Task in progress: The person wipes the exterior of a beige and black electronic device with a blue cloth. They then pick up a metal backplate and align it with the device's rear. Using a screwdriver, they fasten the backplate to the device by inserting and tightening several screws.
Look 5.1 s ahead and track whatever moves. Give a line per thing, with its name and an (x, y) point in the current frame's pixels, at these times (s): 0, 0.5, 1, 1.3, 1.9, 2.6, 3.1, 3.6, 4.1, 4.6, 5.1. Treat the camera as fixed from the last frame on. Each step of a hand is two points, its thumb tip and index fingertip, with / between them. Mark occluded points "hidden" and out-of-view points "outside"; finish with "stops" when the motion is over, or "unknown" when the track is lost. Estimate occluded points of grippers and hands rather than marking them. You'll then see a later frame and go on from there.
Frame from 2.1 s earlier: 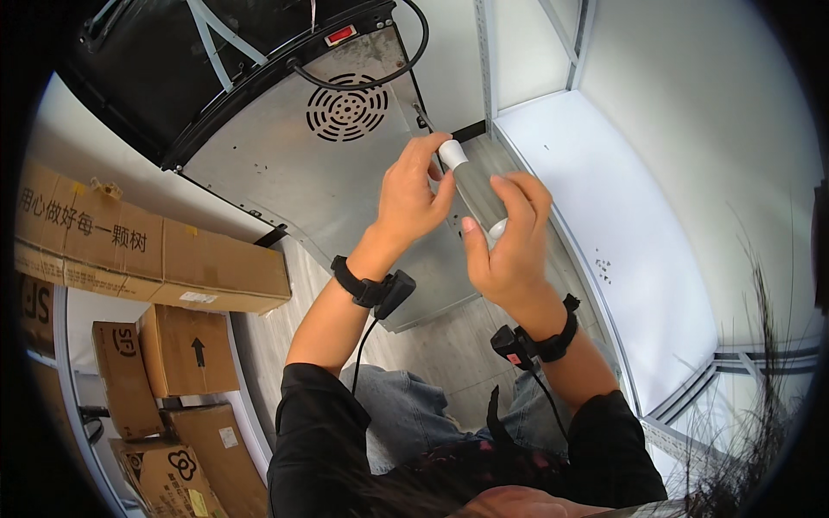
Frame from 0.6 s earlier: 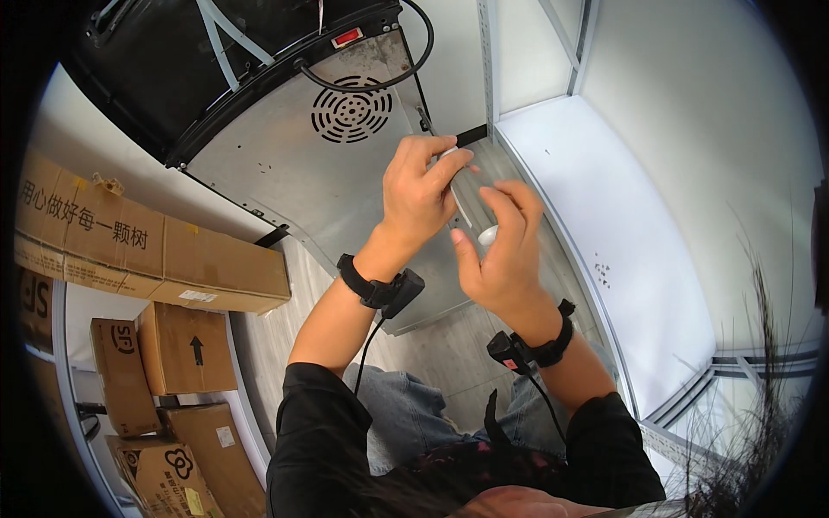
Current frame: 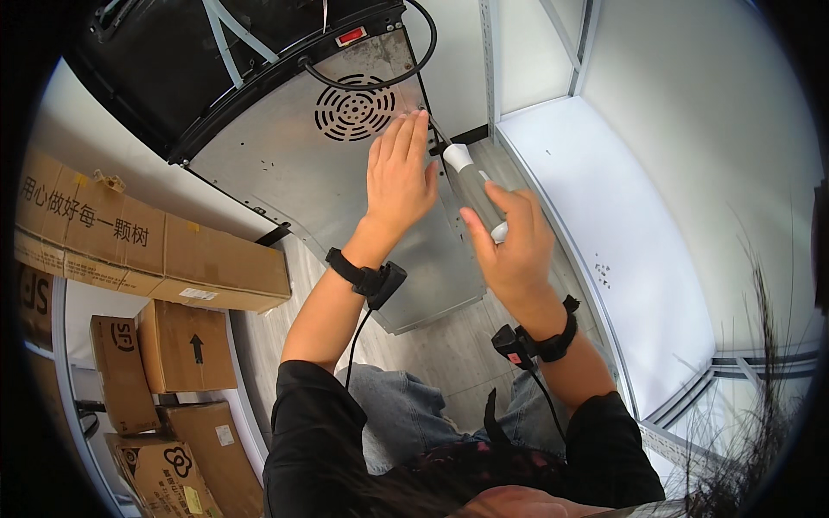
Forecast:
grey and white screwdriver: (465, 171) (476, 168) (569, 181) (635, 213) (636, 240) (638, 232) (629, 228) (602, 228) (576, 248) (558, 246) (560, 234)
small screw: hidden hidden hidden hidden hidden hidden (581, 218) (525, 178) (488, 200) (499, 162) (501, 143)
left hand: (428, 164)/(427, 116) (421, 173)/(428, 139) (484, 181)/(490, 169) (578, 228)/(580, 224) (581, 264)/(581, 258) (581, 263)/(582, 257) (575, 218)/(579, 215) (516, 173)/(523, 170) (479, 196)/(487, 192) (490, 162)/(502, 165) (500, 147)/(502, 147)
right hand: (461, 215)/(489, 185) (472, 210)/(500, 184) (576, 206)/(595, 195) (642, 239)/(655, 235) (643, 263)/(655, 256) (646, 257)/(658, 250) (636, 251)/(649, 245) (619, 253)/(633, 243) (597, 277)/(613, 264) (563, 289)/(579, 272) (559, 279)/(576, 264)

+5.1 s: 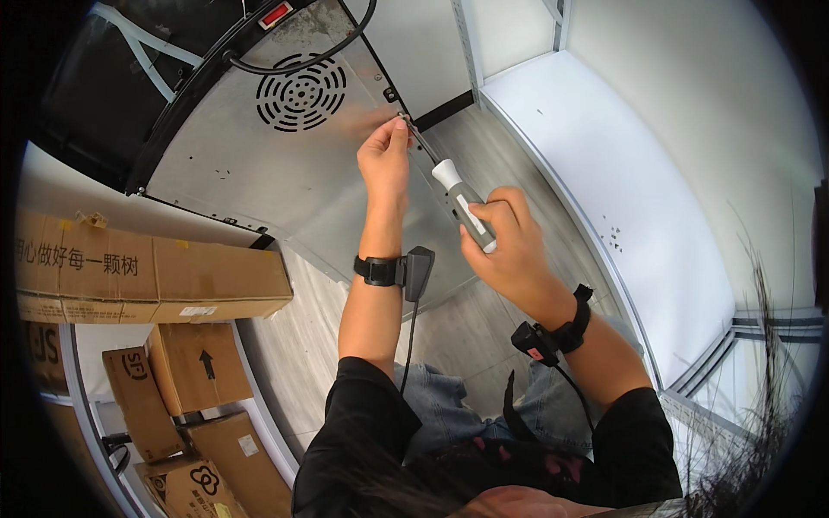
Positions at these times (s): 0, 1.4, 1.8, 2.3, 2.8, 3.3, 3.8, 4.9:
grey and white screwdriver: (452, 184) (448, 178) (450, 177) (448, 175) (446, 179) (449, 176) (444, 179) (490, 185)
left hand: (400, 120)/(408, 120) (424, 130)/(440, 155) (430, 136)/(454, 158) (431, 140)/(455, 161) (434, 140)/(455, 164) (429, 144)/(456, 157) (427, 141)/(449, 160) (476, 152)/(486, 165)
right hand: (467, 229)/(474, 209) (454, 220)/(479, 185) (459, 226)/(476, 185) (456, 225)/(476, 187) (454, 225)/(471, 187) (454, 224)/(481, 191) (452, 225)/(469, 193) (497, 223)/(514, 196)

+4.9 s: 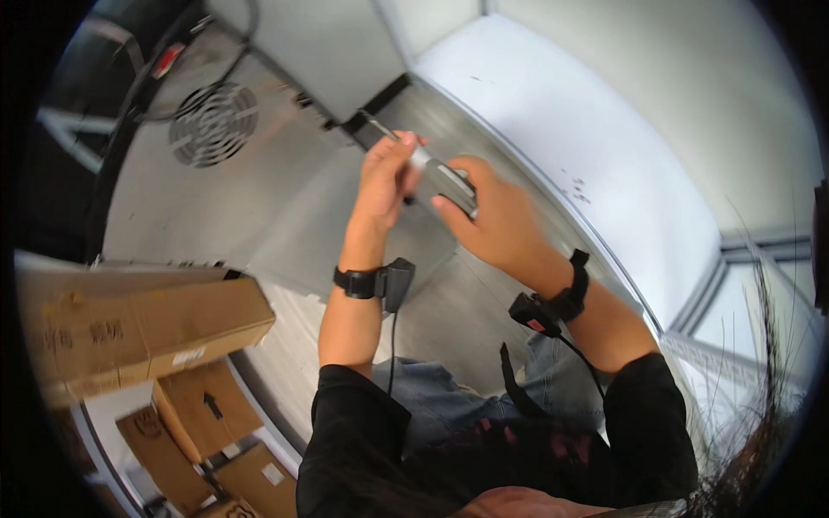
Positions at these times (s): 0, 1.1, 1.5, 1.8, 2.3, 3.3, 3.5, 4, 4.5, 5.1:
grey and white screwdriver: (429, 166) (605, 132) (546, 159) (492, 228) (415, 296) (281, 392) (258, 374) (232, 340) (219, 343) (223, 321)
small screw: hidden hidden (462, 167) (365, 233) (311, 293) (236, 278) (204, 245) (191, 214) (190, 210) (131, 282)
left hand: (409, 134)/(423, 145) (545, 193)/(541, 188) (455, 171)/(460, 168) (350, 242)/(363, 235) (299, 295)/(309, 289) (224, 271)/(233, 270) (194, 244)/(206, 242) (187, 226)/(197, 206) (187, 221)/(198, 204) (184, 245)/(200, 234)
right hand: (443, 204)/(456, 171) (616, 157)/(623, 144) (566, 176)/(570, 159) (528, 242)/(521, 215) (453, 307)/(444, 279) (317, 424)/(298, 418) (292, 411)/(285, 401) (274, 383)/(260, 367) (261, 384)/(246, 372) (243, 387)/(219, 373)

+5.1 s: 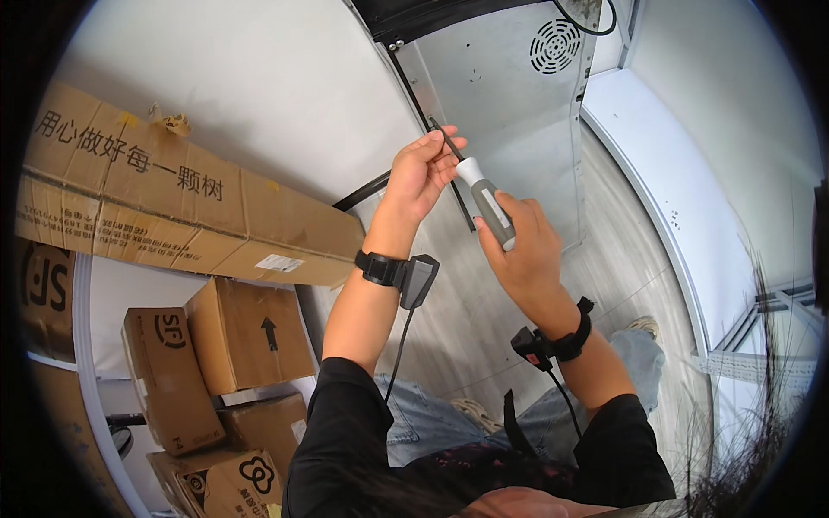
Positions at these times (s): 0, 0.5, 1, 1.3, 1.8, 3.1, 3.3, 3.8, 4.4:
grey and white screwdriver: (475, 180) (481, 180) (480, 179) (482, 179) (481, 178) (471, 183) (474, 180) (486, 188) (649, 183)
left hand: (436, 133)/(452, 132) (443, 133)/(456, 137) (448, 132)/(463, 141) (455, 138)/(469, 146) (455, 134)/(466, 144) (443, 135)/(457, 140) (446, 135)/(459, 143) (458, 143)/(468, 157) (612, 160)/(616, 169)
right hand: (483, 225)/(498, 193) (491, 226)/(506, 200) (490, 227)/(506, 209) (493, 224)/(508, 203) (488, 225)/(510, 201) (472, 232)/(498, 202) (474, 231)/(501, 201) (494, 229)/(518, 207) (657, 206)/(665, 193)

